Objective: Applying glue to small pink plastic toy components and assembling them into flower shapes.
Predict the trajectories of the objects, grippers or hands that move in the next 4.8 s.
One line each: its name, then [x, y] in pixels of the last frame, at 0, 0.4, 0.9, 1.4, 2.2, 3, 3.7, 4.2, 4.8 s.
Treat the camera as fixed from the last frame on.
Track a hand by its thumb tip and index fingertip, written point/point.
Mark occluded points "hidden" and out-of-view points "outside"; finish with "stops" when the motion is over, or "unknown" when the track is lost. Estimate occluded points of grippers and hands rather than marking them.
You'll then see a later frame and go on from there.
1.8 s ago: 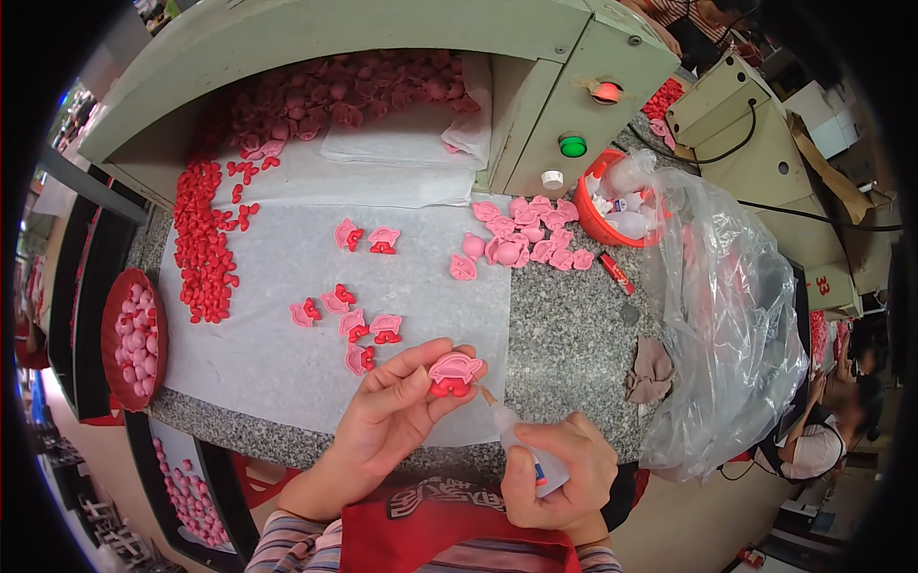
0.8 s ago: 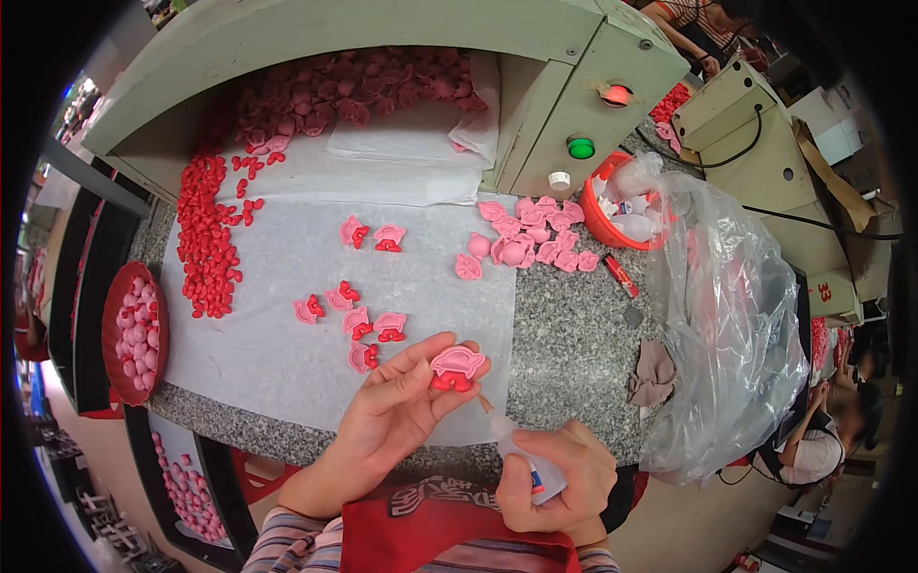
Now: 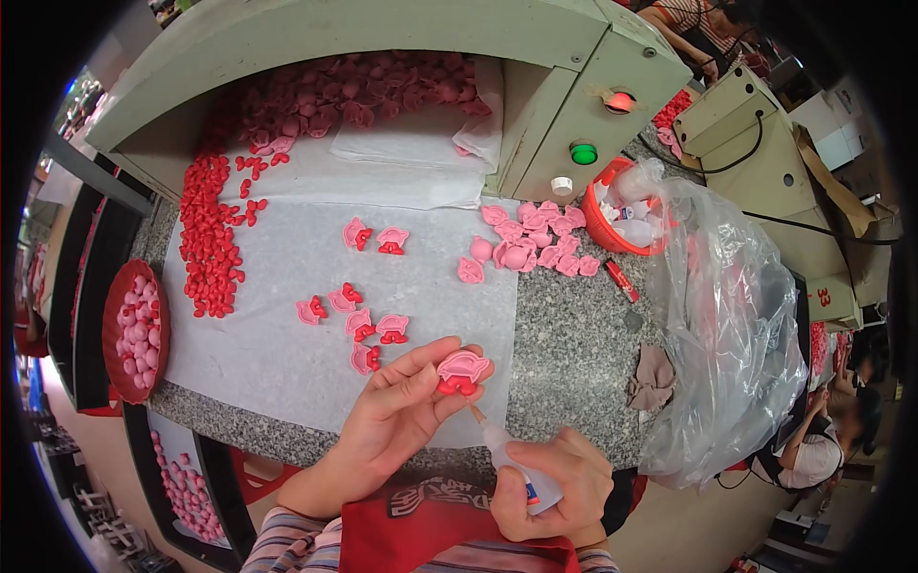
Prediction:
pink toy half with red feet: [462, 371] hidden hidden hidden [464, 369] [453, 370] [473, 395] [476, 400] [475, 414]
small white glue bottle: [522, 474] [517, 470] [523, 471] [519, 469] [626, 336] stops
pink plastic half shell: hidden hidden hidden hidden hidden [508, 354] [489, 399] [488, 404] [486, 409]
right hand: [506, 464]/[519, 442] [498, 461]/[512, 438] [502, 463]/[516, 441] [500, 458]/[514, 437] [615, 348]/[628, 334] [532, 353]/[534, 335] [492, 415]/[504, 389] [488, 420]/[506, 398] [491, 421]/[498, 414]

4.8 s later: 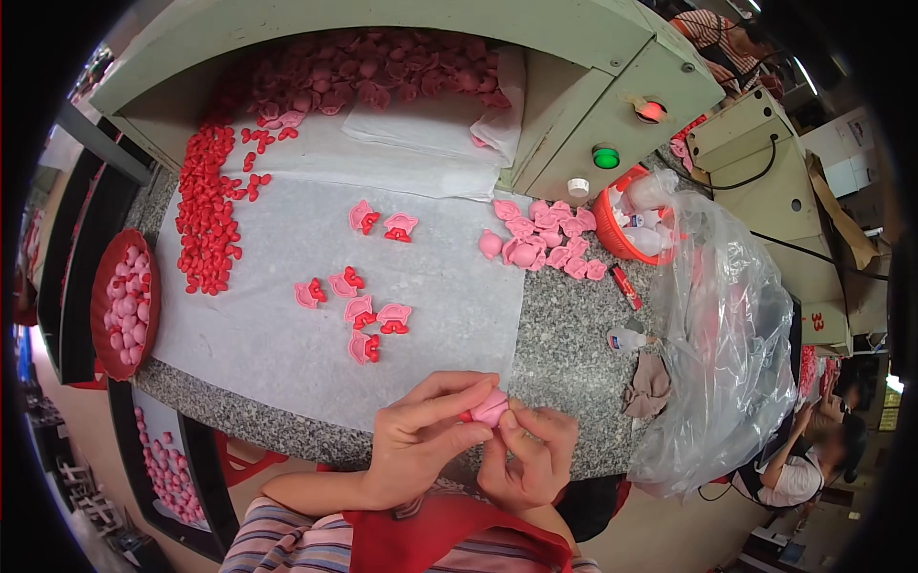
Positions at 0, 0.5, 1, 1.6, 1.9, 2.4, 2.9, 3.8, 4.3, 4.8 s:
pink toy half with red feet: [479, 413] [474, 413] [468, 415] [465, 418] [466, 419] [470, 416] [482, 396] [464, 383] [473, 376] [464, 378]
pink plastic half shell: [491, 408] [484, 409] [477, 411] [470, 414] [471, 415] [474, 413] [483, 393] [456, 377] [467, 382] [458, 384]
left hand: [477, 433]/[486, 385] [470, 434]/[476, 394] [465, 430]/[474, 399] [450, 430]/[467, 399] [450, 428]/[467, 400] [448, 423]/[465, 397] [463, 401]/[473, 371] [444, 381]/[474, 358] [443, 359]/[489, 362] [435, 379]/[481, 362]
right hand: [493, 421]/[503, 415] [479, 419]/[495, 418] [476, 419]/[486, 422] [464, 441]/[489, 408] [465, 441]/[492, 410] [470, 432]/[496, 398] [482, 412]/[501, 382] [463, 421]/[491, 385] [466, 398]/[498, 376] [466, 397]/[486, 377]

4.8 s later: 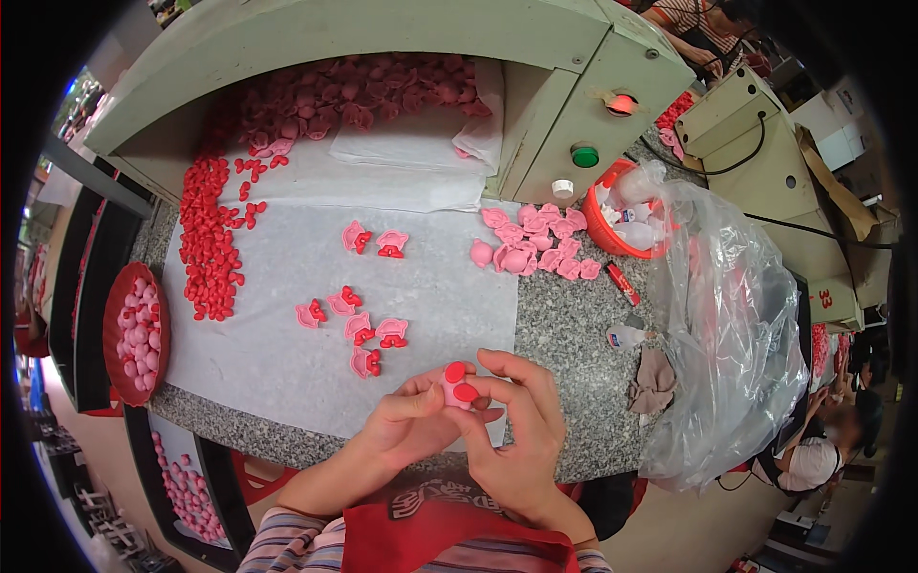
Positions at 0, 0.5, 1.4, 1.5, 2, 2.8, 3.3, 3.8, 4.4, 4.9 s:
pink toy half with red feet: [458, 387] [445, 378] [465, 396] [468, 400] [470, 403] [458, 401] [458, 401] [460, 406] [457, 393] [468, 407]
left hand: [428, 389]/[474, 370] [418, 390]/[452, 367] [472, 418]/[471, 379] [475, 421]/[474, 381] [468, 420]/[460, 372] [461, 413]/[453, 360] [459, 413]/[450, 363] [462, 424]/[450, 364] [461, 416]/[460, 370] [470, 432]/[475, 383]
right hand: [462, 405]/[478, 384] [463, 401]/[487, 386] [471, 433]/[495, 395] [467, 439]/[492, 387] [457, 432]/[481, 384] [454, 414]/[463, 402] [454, 416]/[463, 406] unknown

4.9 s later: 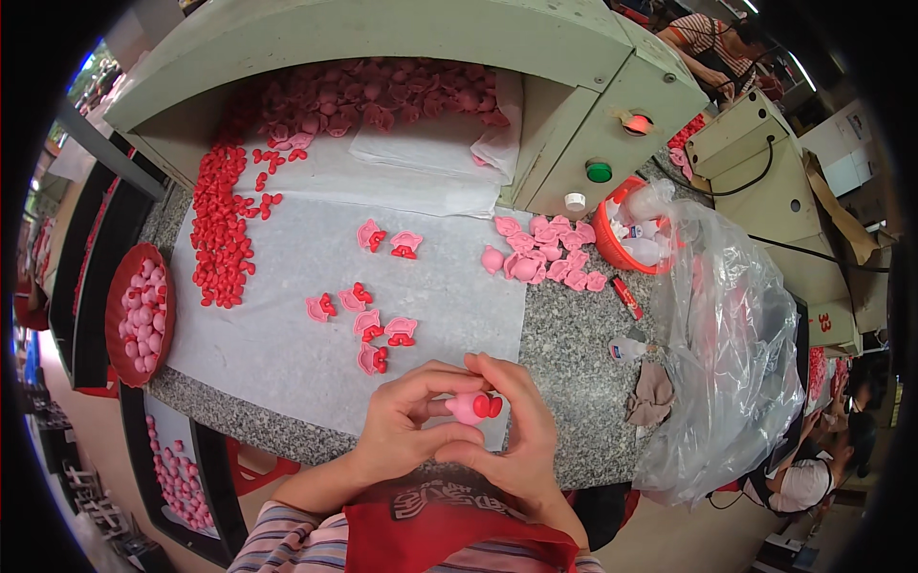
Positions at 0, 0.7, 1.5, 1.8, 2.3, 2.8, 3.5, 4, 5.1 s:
pink toy half with red feet: [473, 407] [472, 397] [462, 399] [449, 393] [449, 383] [139, 301] hidden hidden hidden
pink plastic half shell: [465, 408] [463, 399] [467, 405] [454, 397] [451, 389] [141, 304] hidden hidden hidden
left hand: [473, 431]/[482, 383] [469, 417]/[476, 375] [455, 418]/[468, 382] [453, 417]/[461, 382] [457, 407]/[459, 370] [142, 300]/[130, 290] [314, 141]/[303, 130] [359, 135]/[358, 134] [452, 354]/[478, 339]
right hand: [437, 452]/[478, 358] [436, 449]/[471, 352] [473, 416]/[485, 403] [459, 410]/[473, 398] [464, 400]/[466, 376] [425, 386]/[434, 339] [505, 413]/[512, 394] [539, 385]/[547, 367] [606, 352]/[619, 344]

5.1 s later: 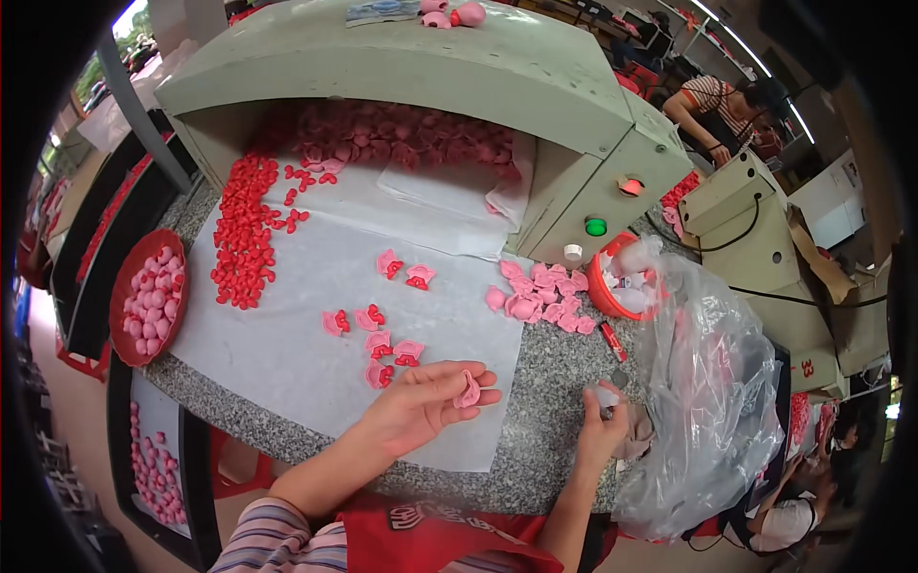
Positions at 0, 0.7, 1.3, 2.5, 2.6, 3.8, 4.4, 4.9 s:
small white glue bottle: [605, 397] [611, 394] [611, 400] [511, 485] stops
pink plastic half shell: [468, 390] [495, 373] [474, 359] stops
pink toy half with red feet: [389, 264] [389, 264] [388, 264] [473, 403] [473, 403] [476, 410] stops
left hand: [454, 375]/[478, 364] [495, 384]/[502, 359] [379, 253]/[376, 253] [447, 387]/[476, 375] [447, 387]/[477, 375] [448, 390]/[480, 382] stops
right hand: [590, 390]/[602, 383] [593, 386]/[605, 382] [596, 392]/[607, 387] [491, 479]/[514, 458] [491, 477]/[513, 458] [491, 470]/[513, 457] stops

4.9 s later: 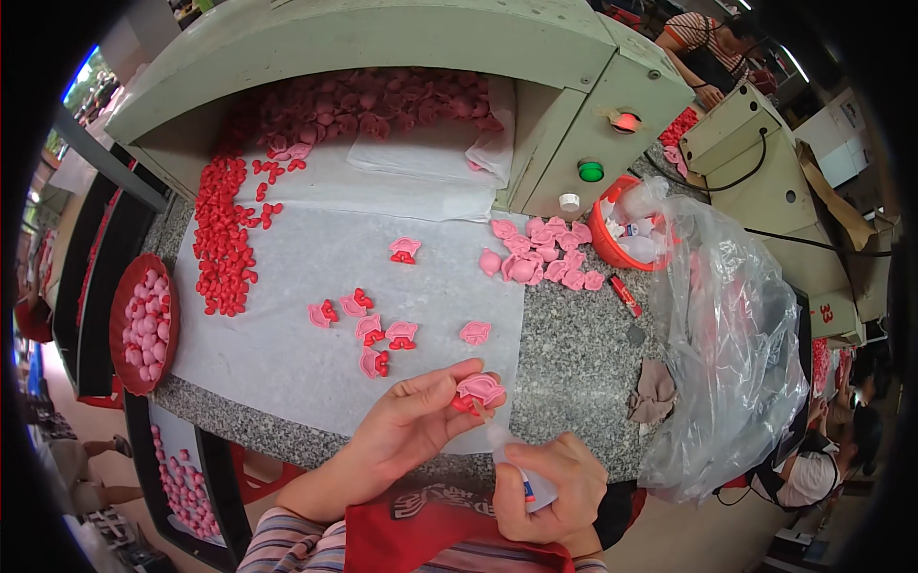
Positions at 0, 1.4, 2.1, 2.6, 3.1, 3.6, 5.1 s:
small white glue bottle: [524, 473] [550, 462] [544, 462] [534, 458] [521, 468] [525, 468] [509, 474]
pink toy half with red feet: [478, 393] [461, 383] [461, 382] [459, 381] [457, 378] hidden hidden
left hand: [445, 378]/[480, 363] [426, 373]/[460, 352] [426, 370]/[458, 350] stops
right hand: [505, 459]/[521, 447] [534, 455]/[552, 439] [529, 455]/[546, 439] [519, 453]/[536, 437] [503, 454]/[518, 440] [507, 457]/[522, 442] [490, 464]/[507, 445]

